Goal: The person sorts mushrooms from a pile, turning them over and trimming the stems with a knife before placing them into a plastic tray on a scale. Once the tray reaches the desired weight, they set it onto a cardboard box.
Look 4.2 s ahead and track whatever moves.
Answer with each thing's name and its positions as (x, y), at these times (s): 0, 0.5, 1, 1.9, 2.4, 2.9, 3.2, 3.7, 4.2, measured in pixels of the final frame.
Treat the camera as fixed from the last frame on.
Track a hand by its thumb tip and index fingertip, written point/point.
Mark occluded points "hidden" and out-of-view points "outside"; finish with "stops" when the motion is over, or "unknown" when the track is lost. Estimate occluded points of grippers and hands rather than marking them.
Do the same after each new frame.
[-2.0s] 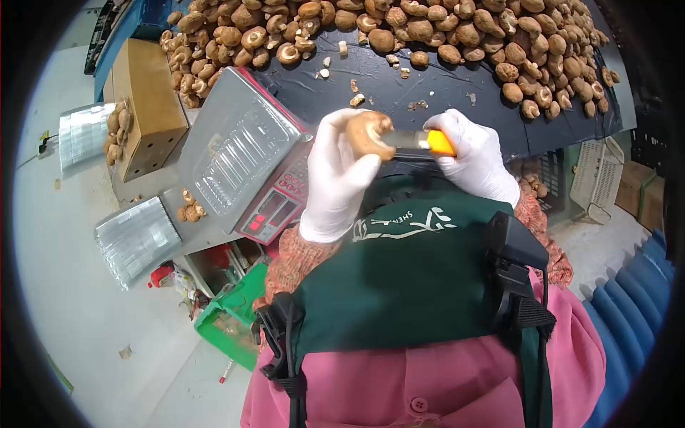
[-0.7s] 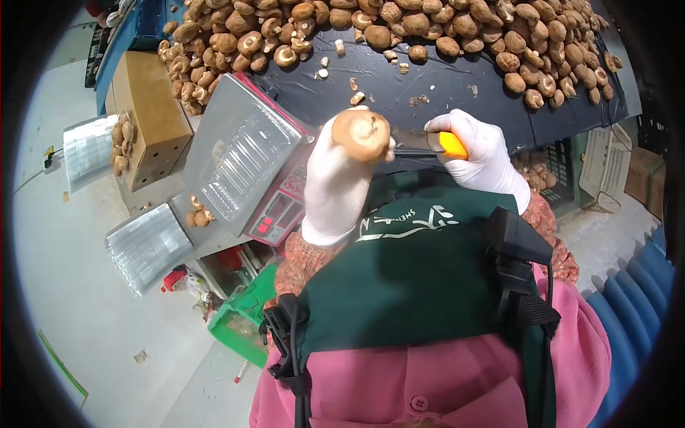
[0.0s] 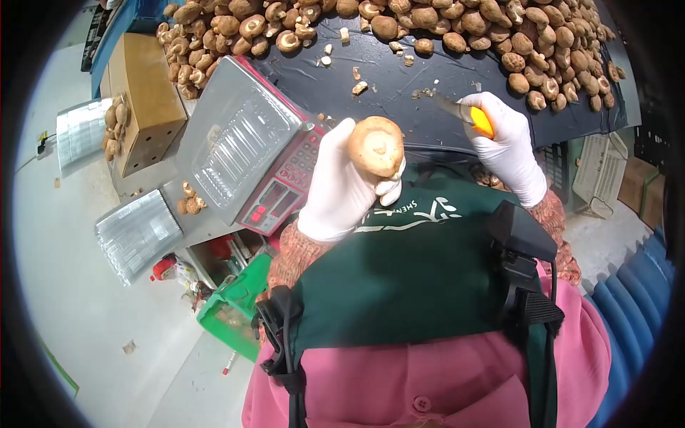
yellow utility knife: (473, 117) (401, 145) stops
trimmed light brown mushroom: (376, 147) (367, 135) (402, 116) (458, 112) (454, 135) (441, 127) (394, 131) hidden hidden
round brown mushroom: (455, 42) (455, 42) (465, 44) (483, 85) (473, 108) (472, 100) hidden hidden hidden
cracked-cap mushroom: (513, 62) (513, 62) (513, 62) (513, 62) (512, 63) (498, 67) (403, 82) (170, 201) (146, 180)
left hand: (337, 116)/(399, 128) (341, 137)/(364, 100) (379, 99)/(406, 89) (472, 76)/(476, 75) (455, 87)/(476, 84) (462, 97)/(474, 96) (402, 83)/(413, 76) (171, 197)/(171, 200) (150, 175)/(145, 170)
right hand: (462, 124)/(462, 106) (410, 124)/(409, 105) (479, 47)/(461, 43) (485, 109)/(492, 70) (501, 69)/(526, 55) (491, 84)/(502, 47) (406, 105)/(394, 52) (404, 87)/(383, 50) (444, 101)/(431, 66)

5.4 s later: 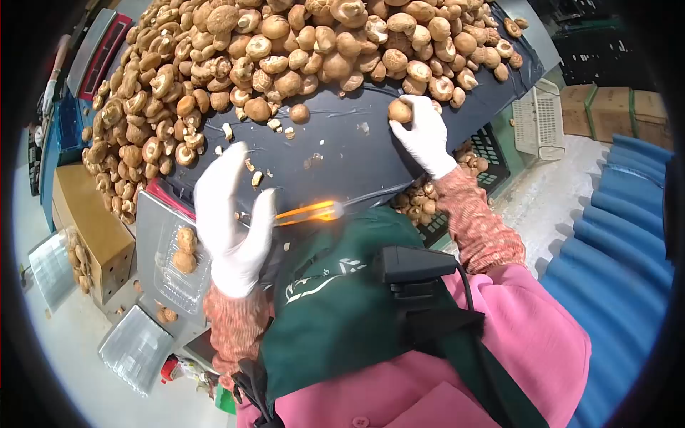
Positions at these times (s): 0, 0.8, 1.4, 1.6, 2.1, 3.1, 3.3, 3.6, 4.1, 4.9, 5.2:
small tan mushroom: (399, 110) (373, 147) (373, 160) (374, 164) (369, 168) (363, 173) (356, 176) (358, 174) (360, 183) stops
small round brown mushroom: (430, 108) (430, 108) (429, 108) (425, 110) (463, 145) hidden hidden hidden hidden hidden hidden
brown mushroom: (414, 86) (414, 86) (414, 86) (414, 86) (414, 86) (414, 86) (412, 94) (400, 95) (384, 134) (365, 174) (362, 178)
small pale mushroom: (457, 97) (457, 97) (457, 97) (457, 97) (457, 97) (457, 97) (457, 97) (457, 97) (457, 97) (463, 106) (483, 158)
left hand: (259, 191)/(243, 151) (371, 162)/(363, 125) (368, 163)/(370, 138) (368, 164)/(373, 138) (363, 162)/(374, 147) (353, 163)/(367, 152) (349, 170)/(362, 154) (351, 170)/(362, 150) (334, 148)/(371, 155) (346, 162)/(370, 167) (348, 167)/(366, 163)
right hand: (393, 121)/(404, 98) (413, 127)/(407, 128) (444, 110)/(423, 101) (443, 113)/(416, 104) (452, 154)/(453, 138) (424, 133)/(439, 105) (395, 115)/(413, 86) (414, 134)/(399, 95) (384, 186)/(370, 138) (466, 119)/(465, 97) (479, 159)/(478, 135)

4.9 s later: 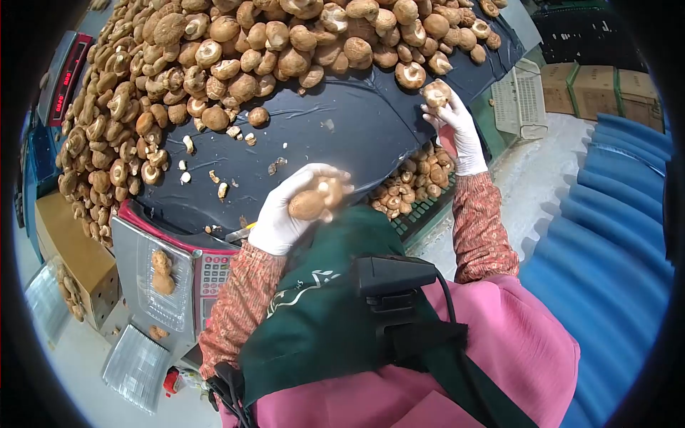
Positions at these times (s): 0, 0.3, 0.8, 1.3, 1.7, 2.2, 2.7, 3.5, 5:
small tan mushroom: (330, 192) (327, 189) (321, 192) (328, 192) hidden hidden hidden (223, 212) (226, 213)
brown mushroom: (307, 204) (304, 207) (299, 210) (307, 210) (274, 211) hidden hidden (220, 248) (238, 243)
small pale mushroom: (436, 94) (461, 147) hidden hidden hidden hidden hidden hidden hidden
large cracked-cap mushroom: (410, 74) (410, 74) (408, 80) (386, 105) (281, 155) (134, 228) (130, 280) (123, 292) (123, 292)
left hand: (306, 170)/(333, 172) (308, 175)/(329, 167) (303, 179)/(323, 165) (313, 180)/(331, 164) (285, 175)/(293, 147) (148, 230)/(122, 228) (137, 280)/(133, 284) (197, 219)/(213, 193) (207, 219)/(221, 192)
right hand: (440, 107)/(438, 84) (456, 149)/(454, 123) (421, 87)/(417, 76) (409, 103)/(391, 95) (304, 156)/(287, 128) (328, 101)/(320, 80) (316, 122)/(307, 108) (260, 103)/(252, 86) (132, 61)/(144, 33)

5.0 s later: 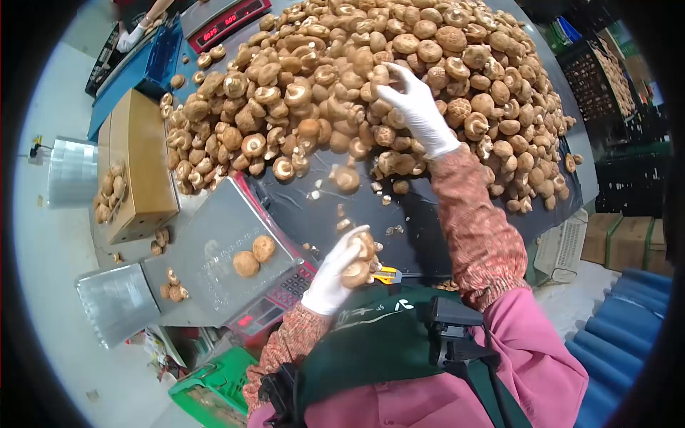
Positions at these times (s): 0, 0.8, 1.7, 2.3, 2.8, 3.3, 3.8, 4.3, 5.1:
small tan mushroom: (364, 246) (236, 301) (221, 299) stops
brown mushroom: (355, 273) (224, 276) (217, 279) stops
oval tan mushroom: (379, 77) (290, 233) (256, 264) (239, 280) stops
smooth oval brown mushroom: hidden hidden (332, 189) (332, 189) (342, 183) (336, 201) (233, 264) (217, 266) (219, 266)
left hand: (355, 243)/(367, 229) (216, 290)/(212, 269) (221, 301)/(192, 288) (227, 307)/(208, 294) (226, 301)/(208, 290) (302, 264)/(282, 237) (251, 266)/(220, 254) (223, 268)/(207, 257) (205, 283)/(191, 272)
right hand: (375, 88)/(379, 67) (297, 257)/(281, 219) (249, 297)/(219, 284) (375, 234)/(367, 211) (359, 197)/(357, 185) (359, 195)/(341, 198) (336, 228)/(325, 225) (359, 225)/(348, 221) (423, 177)/(404, 169)

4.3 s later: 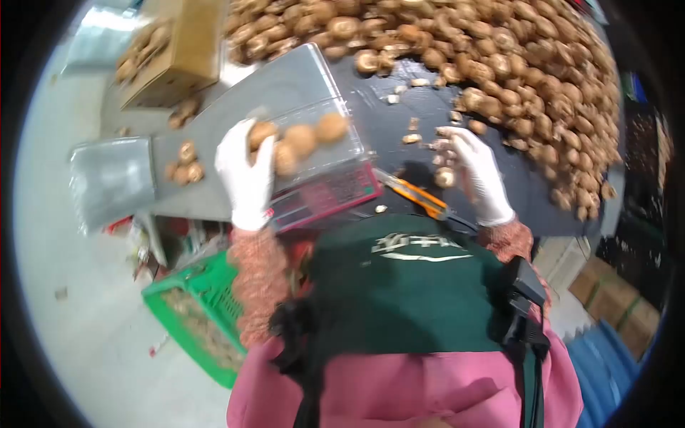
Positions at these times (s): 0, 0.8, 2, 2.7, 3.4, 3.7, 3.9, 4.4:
long-stemmed mushroom: hidden (503, 114) (416, 152) hidden hidden hidden hidden hidden
pale cracked-cap mushroom: hidden hidden hidden (514, 115) (492, 110) (475, 130) (440, 160) (288, 132)
left hand: (269, 140)/(253, 123) (246, 148)/(231, 129) (391, 144)/(423, 138) (448, 181)/(452, 176) (446, 176)/(452, 171) (448, 181)/(437, 140) (446, 183)/(443, 133) (314, 144)/(266, 122)
right hand: (453, 138)/(438, 132) (520, 123)/(499, 109) (459, 181)/(459, 150) (509, 223)/(512, 203) (511, 120)/(495, 108) (495, 140)/(475, 126) (452, 165)/(439, 150) (455, 150)/(441, 142)

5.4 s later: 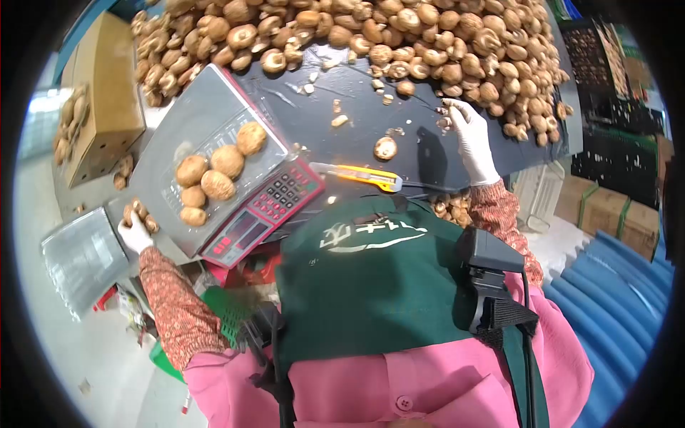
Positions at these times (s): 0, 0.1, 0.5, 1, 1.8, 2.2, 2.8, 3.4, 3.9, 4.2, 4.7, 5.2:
pale cracked-cap mushroom: (130, 215) (130, 211) (130, 222) (131, 236) (131, 236) (131, 236) (131, 236) (131, 236) (131, 236) (131, 236) (131, 236) hidden
dark brown mushroom: hidden hidden (459, 88) (456, 80) (416, 132) (411, 132) (240, 145) (222, 138) stops
ragged brown mushroom: hidden hidden hidden hidden hidden hidden hidden (403, 67) (385, 54) (381, 56) (337, 116) (459, 148)
left hand: (132, 209)/(126, 216) (127, 211)/(116, 223) (127, 197)/(110, 186) (375, 139)/(385, 110) (411, 136)/(406, 122) (409, 145)/(395, 121) (261, 153)/(221, 139) (228, 152)/(210, 138) (319, 148)/(314, 120) (343, 145)/(340, 119) (348, 140)/(314, 97) (354, 159)/(351, 122)
right hand: (449, 109)/(442, 103) (455, 116)/(449, 110) (432, 118)/(436, 106) (452, 87)/(458, 83) (420, 152)/(415, 113) (424, 145)/(418, 116) (409, 131)/(403, 110) (437, 111)/(436, 101) (385, 65)/(397, 47) (395, 59)/(379, 49) (355, 100)/(329, 119) (462, 156)/(462, 142)

